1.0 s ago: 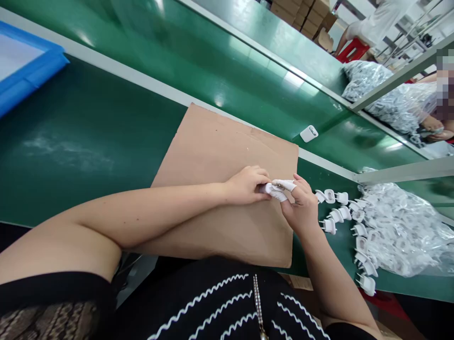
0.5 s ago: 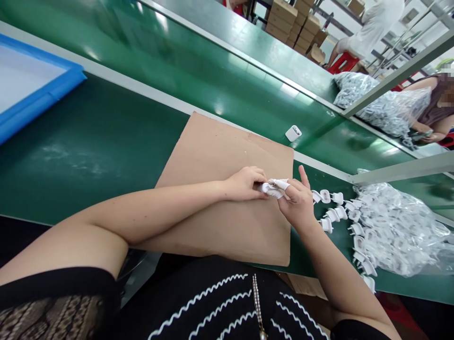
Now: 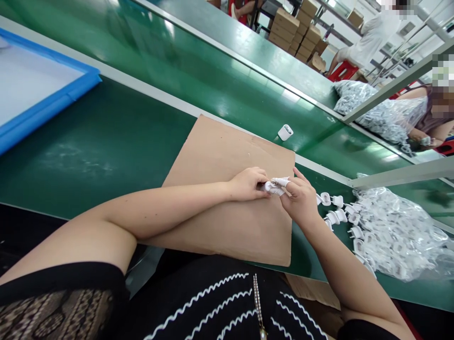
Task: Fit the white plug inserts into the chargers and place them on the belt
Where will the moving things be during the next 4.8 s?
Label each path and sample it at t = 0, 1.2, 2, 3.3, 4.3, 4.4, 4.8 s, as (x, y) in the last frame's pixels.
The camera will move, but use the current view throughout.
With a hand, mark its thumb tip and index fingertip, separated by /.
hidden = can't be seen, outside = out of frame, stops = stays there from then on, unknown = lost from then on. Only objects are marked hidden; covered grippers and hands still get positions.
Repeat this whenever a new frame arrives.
white charger body: (264, 187) (233, 102) (146, 55) stops
white two-pin plug insert: (272, 187) (232, 95) (139, 40) stops
white charger body: (285, 132) (285, 132) (273, 170) (276, 191) (265, 187) stops
white two-pin plug insert: hidden hidden (307, 208) (288, 189) (272, 189) stops
left hand: (272, 196)/(269, 191) (238, 110)/(225, 85) (270, 172)/(272, 160) (272, 201)/(275, 192) (271, 198)/(271, 193) stops
right hand: (279, 187)/(272, 188) (312, 192)/(312, 182) (306, 212)/(302, 199) (290, 188)/(291, 182) (277, 189)/(271, 183) (279, 188)/(274, 181) (279, 190)/(272, 188)

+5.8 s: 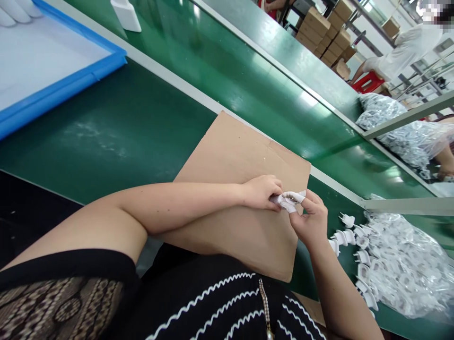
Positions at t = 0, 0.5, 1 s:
right hand: (289, 204)/(285, 204) (286, 205)/(283, 201) (280, 206)/(296, 192)

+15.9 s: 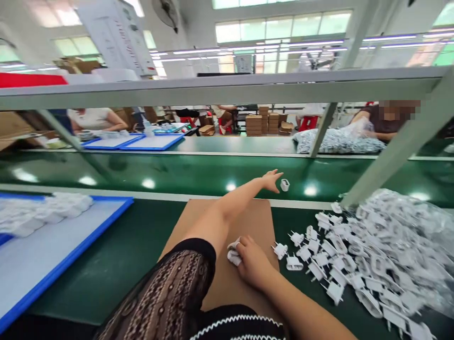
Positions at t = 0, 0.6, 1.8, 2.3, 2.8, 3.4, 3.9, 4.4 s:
white charger body: (284, 185) (251, 200) (212, 245) (208, 245) (213, 241) (247, 269) (255, 261) (243, 255)
white two-pin plug insert: (233, 254) (262, 228) (242, 239) (237, 243) (242, 246) (241, 244) (243, 232) (236, 239)
left hand: (279, 194)/(283, 174) (259, 203)/(259, 195) (242, 255)/(245, 248) (242, 254)/(243, 250) (243, 255)/(246, 253) (243, 257)/(246, 247) (241, 237)/(244, 245) unknown
right hand: (244, 261)/(235, 256) (256, 226)/(258, 218) (244, 241)/(242, 233) (243, 244)/(236, 238) (248, 253)/(242, 251) (242, 250)/(243, 245) (244, 246)/(245, 231) (240, 256)/(244, 249)

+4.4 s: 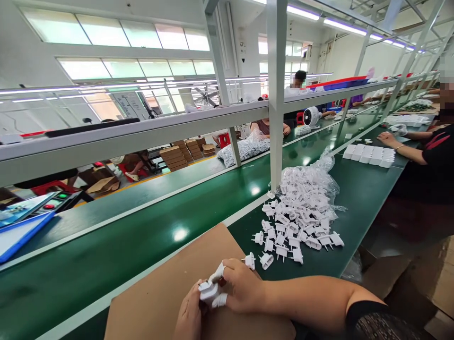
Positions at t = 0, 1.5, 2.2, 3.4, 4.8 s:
white charger body: (209, 294) (215, 287) (216, 273) (213, 281) (170, 241)
white two-pin plug insert: (206, 286) (207, 278) (214, 258) (205, 271) (165, 238)
white two-pin plug insert: (249, 261) (249, 261) (249, 261) (249, 261) (227, 273)
right hand: (219, 298)/(219, 288) (213, 297)/(212, 275) (214, 288)/(212, 258) (226, 284)/(212, 268) (225, 279)/(223, 267)

